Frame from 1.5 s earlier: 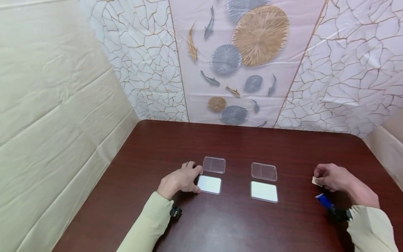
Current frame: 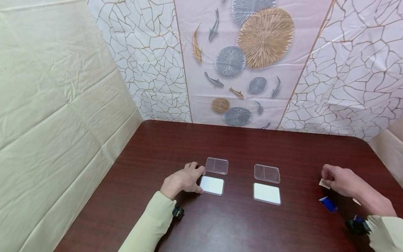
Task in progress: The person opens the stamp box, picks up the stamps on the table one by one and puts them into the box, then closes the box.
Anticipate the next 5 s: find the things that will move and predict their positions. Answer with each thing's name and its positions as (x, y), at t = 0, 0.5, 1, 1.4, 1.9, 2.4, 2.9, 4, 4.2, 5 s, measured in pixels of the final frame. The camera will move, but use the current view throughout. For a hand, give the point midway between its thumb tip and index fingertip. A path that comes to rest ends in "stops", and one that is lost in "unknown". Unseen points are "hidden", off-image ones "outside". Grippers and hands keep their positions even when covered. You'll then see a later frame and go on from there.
small cream postage stamp: (324, 184) (322, 183) (315, 181) (307, 179) (300, 176) (289, 175) (280, 173) (260, 172) (257, 173) (246, 173)
right hand: (325, 180) (323, 178) (316, 176) (309, 175) (301, 172) (291, 172) (282, 169) (263, 168) (260, 168) (249, 169)

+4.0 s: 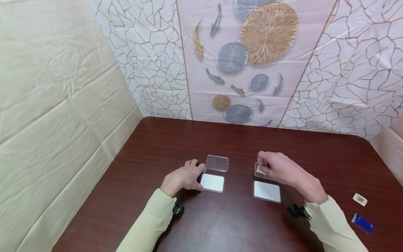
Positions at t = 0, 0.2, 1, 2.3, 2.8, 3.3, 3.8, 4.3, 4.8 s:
small cream postage stamp: (261, 171) (258, 171) (247, 171) (226, 173) (219, 174) (210, 178) (208, 180) stops
right hand: (265, 166) (261, 167) (250, 168) (228, 170) (222, 171) (214, 175) (211, 177) stops

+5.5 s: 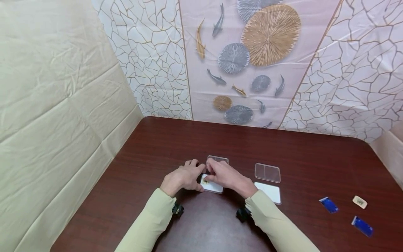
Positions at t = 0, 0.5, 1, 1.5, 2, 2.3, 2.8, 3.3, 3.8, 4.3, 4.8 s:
right hand: (211, 174) (217, 177) (227, 177) (237, 178) (249, 178) (257, 178) (271, 179) (285, 177) (296, 174) (308, 172) (319, 172)

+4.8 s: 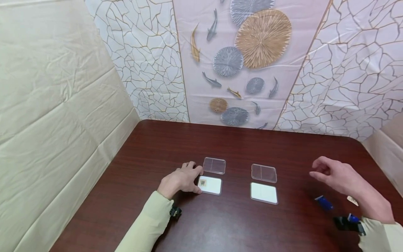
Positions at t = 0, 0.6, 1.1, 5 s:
right hand: (313, 171) (324, 174) (337, 176) unknown

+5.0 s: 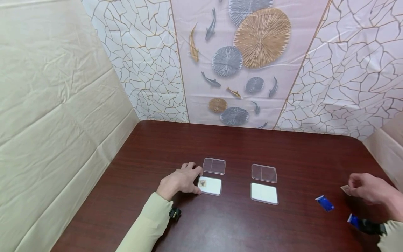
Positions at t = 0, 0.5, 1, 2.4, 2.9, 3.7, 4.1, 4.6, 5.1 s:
small cream postage stamp: hidden hidden hidden (315, 178) (306, 178) (294, 179) (286, 177) (277, 176) (271, 173)

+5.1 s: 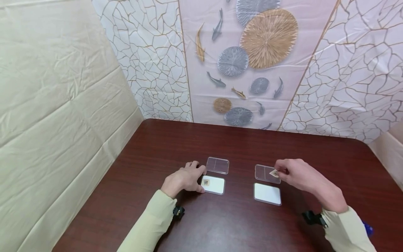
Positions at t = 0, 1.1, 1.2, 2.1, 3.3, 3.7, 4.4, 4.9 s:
small cream postage stamp: (275, 174) (254, 175) (252, 175) (232, 178) (217, 183) stops
right hand: (280, 173) (258, 174) (256, 174) (236, 178) (223, 181) stops

